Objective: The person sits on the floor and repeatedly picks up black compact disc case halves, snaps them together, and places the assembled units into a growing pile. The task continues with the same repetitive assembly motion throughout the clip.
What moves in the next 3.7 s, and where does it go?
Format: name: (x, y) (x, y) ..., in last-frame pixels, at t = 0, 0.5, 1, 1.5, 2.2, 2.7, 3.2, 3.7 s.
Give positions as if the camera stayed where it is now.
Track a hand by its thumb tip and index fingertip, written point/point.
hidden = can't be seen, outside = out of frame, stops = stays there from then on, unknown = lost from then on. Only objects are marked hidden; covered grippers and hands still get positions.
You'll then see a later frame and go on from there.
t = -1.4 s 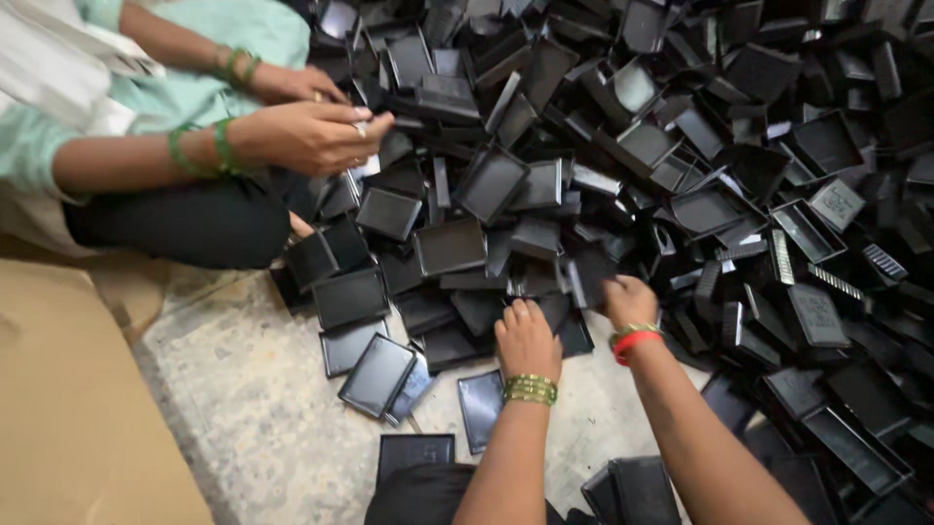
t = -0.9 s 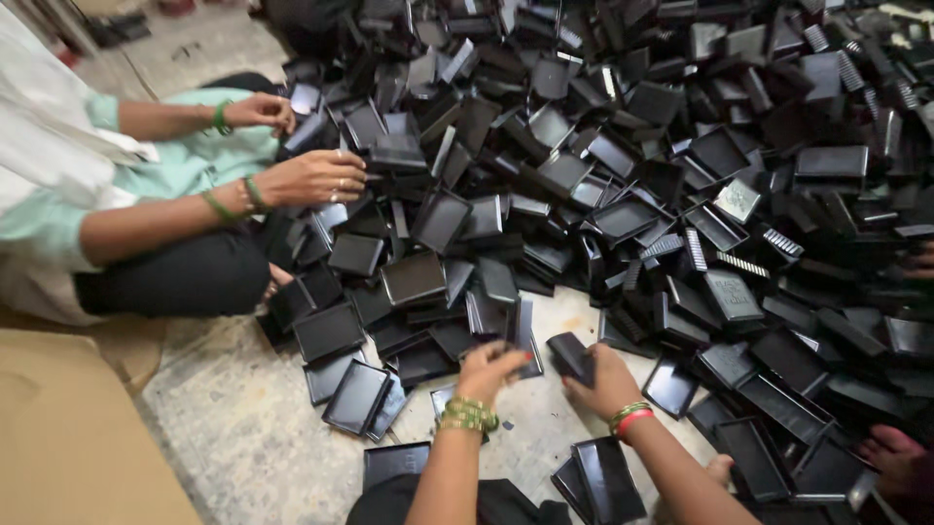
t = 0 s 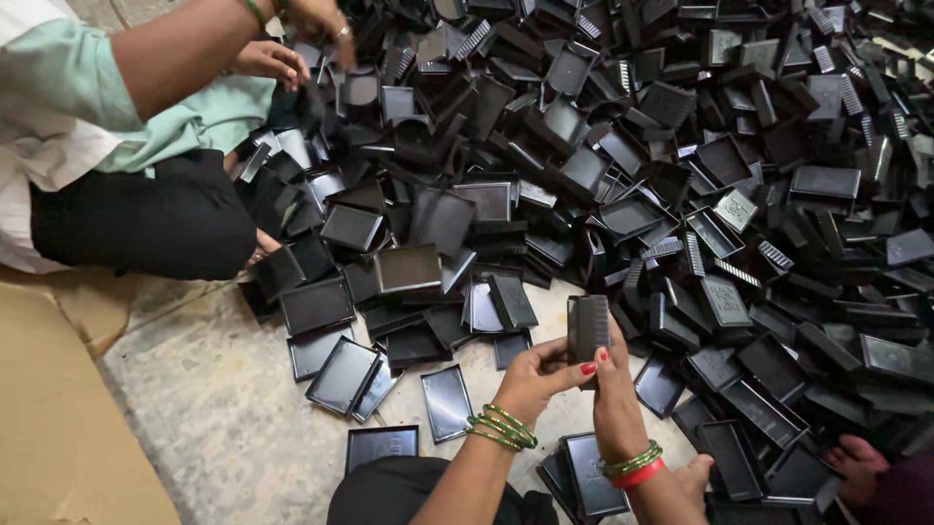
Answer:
black plastic case half with ribbed edge: (590, 335) (577, 339) (602, 449) (588, 477) stops
black plastic case half: (512, 350) (512, 350) (512, 350) (514, 349) (544, 342) (551, 367) (550, 346) (573, 408)
deep black plastic case half: (512, 302) (512, 302) (512, 302) (512, 302) (603, 339) (579, 358) (559, 342) (591, 414)
left hand: (588, 370)/(588, 347) (587, 375)/(567, 353) (619, 427)/(569, 432) (547, 365)/(485, 339) (544, 336)/(524, 297) (546, 327)/(538, 305) (538, 327)/(530, 308) (581, 358)/(545, 369)
right hand: (607, 349)/(600, 312) (596, 371)/(583, 338) (607, 472)/(610, 450) (510, 307)/(548, 279) (579, 349)/(575, 306) (580, 353)/(572, 321) (557, 364)/(553, 327) (583, 434)/(583, 404)

